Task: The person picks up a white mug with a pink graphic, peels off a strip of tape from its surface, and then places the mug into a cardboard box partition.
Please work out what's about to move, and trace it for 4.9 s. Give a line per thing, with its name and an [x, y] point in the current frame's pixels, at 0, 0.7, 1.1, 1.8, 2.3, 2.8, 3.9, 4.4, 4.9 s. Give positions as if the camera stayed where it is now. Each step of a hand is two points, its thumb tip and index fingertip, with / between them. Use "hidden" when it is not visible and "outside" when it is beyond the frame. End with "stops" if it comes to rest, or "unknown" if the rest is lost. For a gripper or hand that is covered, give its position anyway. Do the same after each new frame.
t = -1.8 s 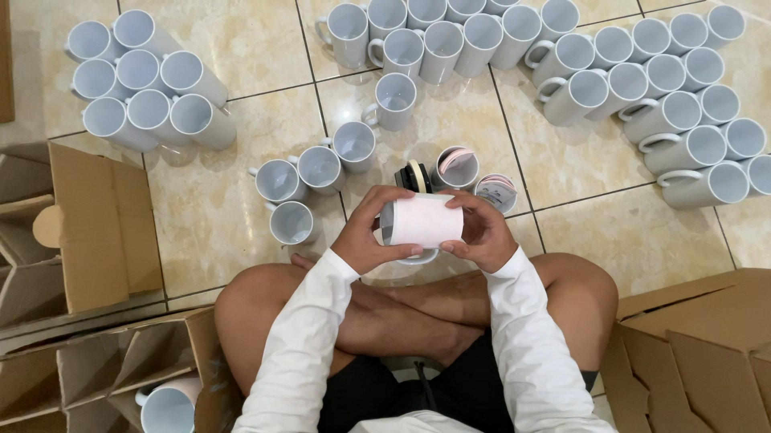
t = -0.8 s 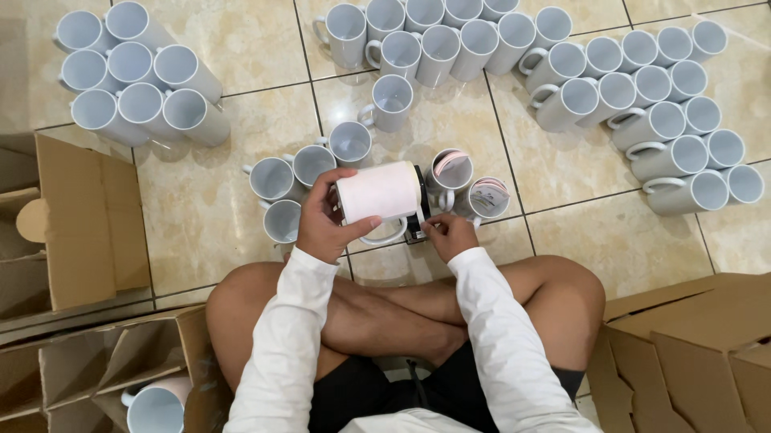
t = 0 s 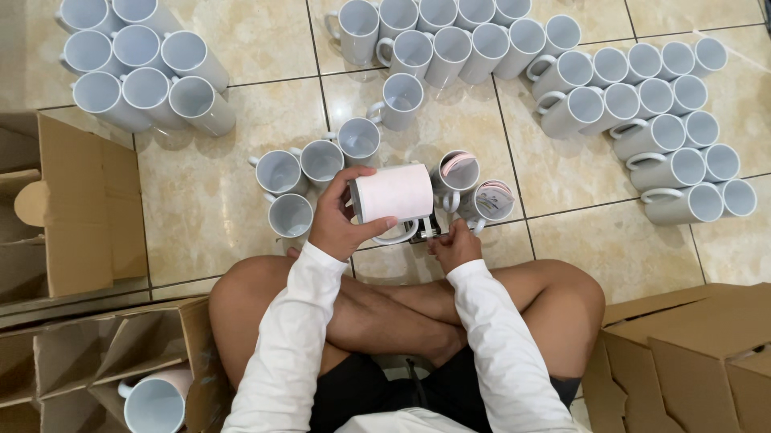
white mug with pink paper: [392, 195] [424, 222] [423, 228] [419, 221] [397, 198] [390, 195] [412, 202] stops
left hand: [395, 223]/[369, 176] [422, 249]/[432, 215] [418, 252]/[432, 225] [418, 249]/[425, 211] [405, 224]/[390, 181] [400, 219]/[378, 175] [421, 225]/[402, 182] stops
right hand: [430, 243]/[446, 238] [459, 219]/[459, 219] [438, 222]/[442, 198] [429, 237]/[458, 195] [429, 228]/[431, 225] [434, 245]/[451, 232] [427, 226]/[457, 232] [426, 223]/[457, 222] [432, 218]/[444, 195]

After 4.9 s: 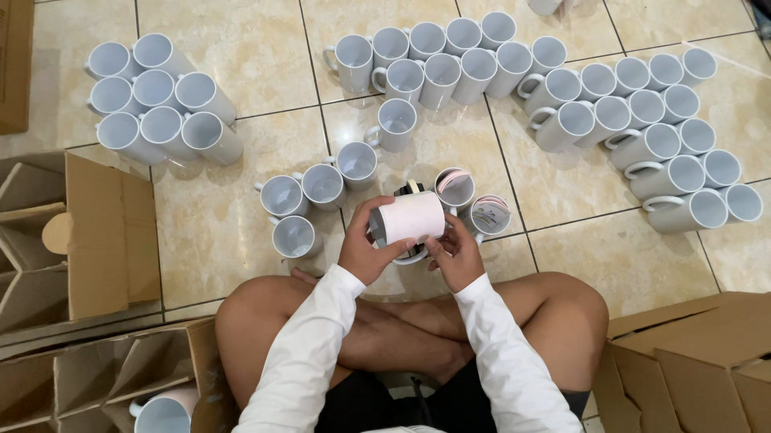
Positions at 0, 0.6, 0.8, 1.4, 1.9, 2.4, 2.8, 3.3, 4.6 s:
white mug with pink paper: [407, 220] [410, 221] [412, 221] [413, 215] [407, 218] [357, 253] [279, 352] [162, 361] [142, 349]
left hand: [414, 243]/[392, 201] [414, 243]/[392, 201] [417, 246]/[395, 204] [411, 241]/[356, 191] [422, 249]/[377, 203] [357, 299]/[319, 230] [268, 428]/[246, 326] [133, 430]/[92, 400] [128, 427]/[117, 410]
right hand: [426, 235]/[438, 213] [418, 246]/[426, 234] [423, 237]/[429, 232] [426, 239]/[428, 224] [408, 249]/[411, 238] [414, 259]/[416, 237] [269, 392]/[239, 397] [122, 421]/[132, 411] [108, 394]/[117, 390]

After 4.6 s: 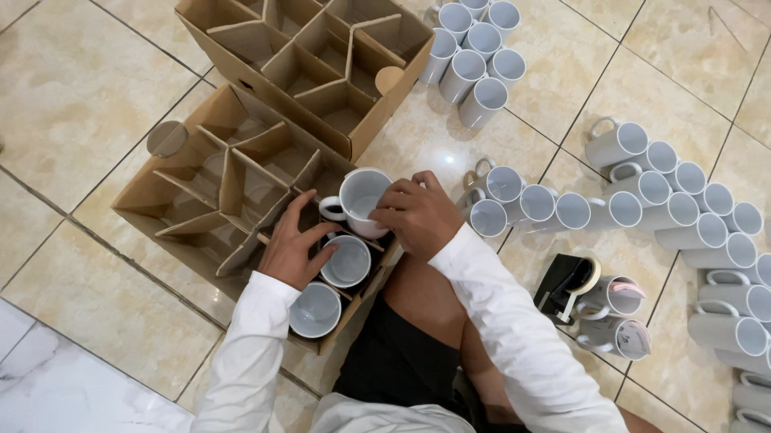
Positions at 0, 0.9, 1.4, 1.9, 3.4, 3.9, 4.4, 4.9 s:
white mug with pink paper: [366, 202] [378, 222] stops
white mug: [487, 219] [487, 219] [487, 219] [490, 219] [623, 306] [624, 300] [629, 298] [624, 316]
pink transfer paper: hidden hidden hidden hidden [627, 294] [682, 305] [636, 296] [611, 320]
left hand: [335, 245]/[340, 228] [385, 250]/[383, 232] [525, 271]/[523, 254] [491, 247]/[490, 248] [612, 307]/[620, 265] [618, 298]/[615, 263] [613, 296]/[620, 262] [597, 315]/[617, 282]
right hand: [372, 218]/[379, 221] [427, 258]/[418, 253] [602, 335]/[601, 330] [557, 316]/[553, 311] [646, 301]/[648, 300] [696, 317]/[700, 315] [627, 317]/[635, 313] [595, 336]/[617, 307]

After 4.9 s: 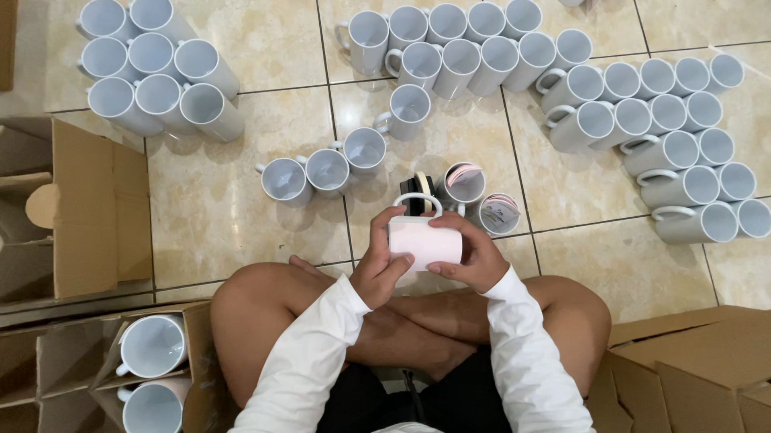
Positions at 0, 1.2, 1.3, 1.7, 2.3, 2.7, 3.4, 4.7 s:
white mug: [424, 242] [432, 245] [431, 246] [401, 216] [391, 216] [392, 218] [420, 246] [390, 220]
pink transfer paper: [425, 247] [435, 247] [435, 248] [403, 216] [393, 216] [394, 218] [429, 254] [396, 219]
left hand: [407, 257]/[402, 211] [422, 278]/[415, 225] [421, 277]/[414, 226] [398, 251]/[372, 203] [393, 248]/[360, 203] [394, 253]/[362, 207] [421, 275]/[420, 238] [395, 252]/[364, 205]
right hand: [425, 271]/[427, 226] [435, 273]/[440, 226] [434, 273]/[438, 227] [454, 228]/[453, 225] [440, 233]/[442, 232] [439, 256]/[458, 246] [456, 236]/[455, 239] [436, 235]/[438, 232]

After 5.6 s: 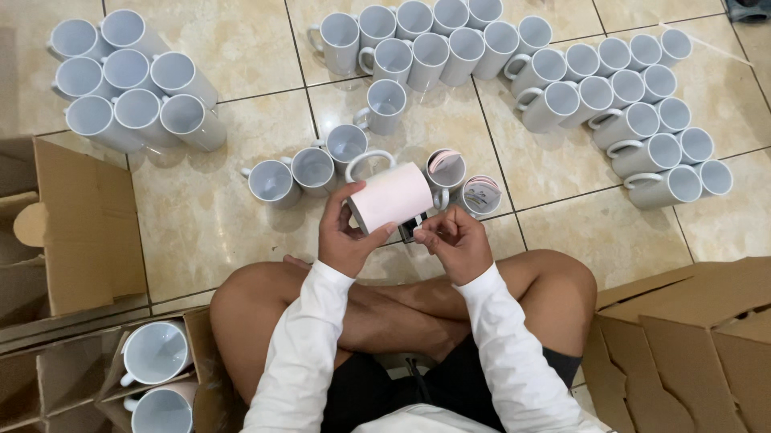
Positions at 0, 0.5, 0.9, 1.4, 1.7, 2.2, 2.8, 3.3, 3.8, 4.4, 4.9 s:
white mug: [389, 198] [401, 207] [407, 210] [413, 215] [425, 208] [398, 229] [390, 221] [394, 215] [397, 226] [396, 230] [407, 225]
pink transfer paper: [393, 198] [405, 208] [409, 212] [413, 216] [425, 202] hidden hidden hidden hidden hidden hidden
pink transfer paper: hidden hidden hidden hidden hidden [482, 194] [486, 189] [404, 207] [401, 224] [401, 228] [411, 224]
left hand: [394, 228]/[360, 189] [405, 237]/[377, 195] [408, 240]/[382, 198] [406, 244]/[367, 184] [413, 232]/[389, 235] [403, 245]/[401, 223] [391, 229]/[392, 211] [394, 209]/[389, 227] [391, 222]/[398, 217] [392, 233]/[394, 223] [405, 248]/[380, 185]
right hand: [417, 234]/[451, 238] [414, 231]/[451, 214] [414, 225]/[427, 206] [411, 246]/[430, 206] [429, 236]/[440, 226] [480, 205]/[490, 184] [501, 187]/[502, 181] [385, 243]/[395, 229] [417, 240]/[413, 210] [411, 247]/[422, 213] [421, 247]/[434, 212]

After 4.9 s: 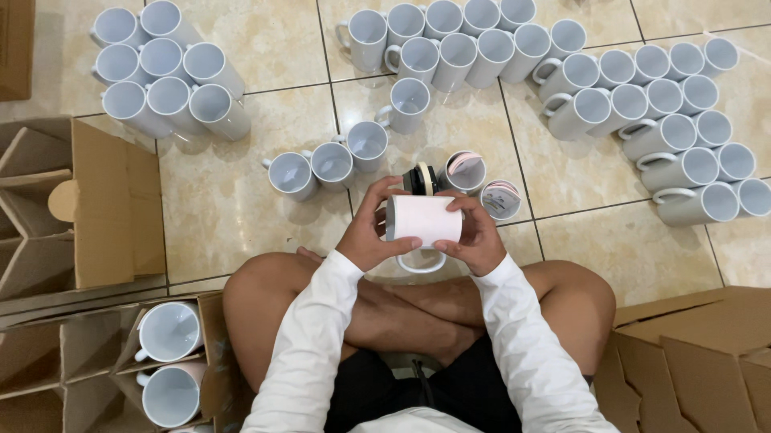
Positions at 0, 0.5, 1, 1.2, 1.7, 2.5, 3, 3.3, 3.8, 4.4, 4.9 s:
white mug: [423, 223] [424, 225] [423, 224] [423, 224] [410, 212] [393, 199] [410, 215] [425, 232] [429, 236] [378, 199] [367, 190]
pink transfer paper: [428, 221] [429, 224] [429, 223] [429, 223] [413, 211] [398, 196] [421, 216] [439, 234] [437, 243] [381, 196] [367, 188]
left hand: [420, 245]/[398, 180] [422, 252]/[410, 203] [421, 253]/[411, 200] [421, 253]/[411, 199] [411, 239]/[392, 190] [396, 228]/[370, 183] [415, 245]/[407, 201] [429, 262]/[437, 226] [429, 264]/[438, 234] [386, 226]/[352, 184] [370, 214]/[334, 175]
right hand: [436, 246]/[452, 211] [436, 248]/[451, 212] [435, 247]/[451, 210] [434, 248]/[452, 210] [468, 217]/[476, 184] [440, 243]/[459, 233] [479, 213]/[481, 211] [449, 224]/[450, 223] [448, 221]/[466, 201] [437, 224]/[440, 221] [447, 247]/[456, 236]

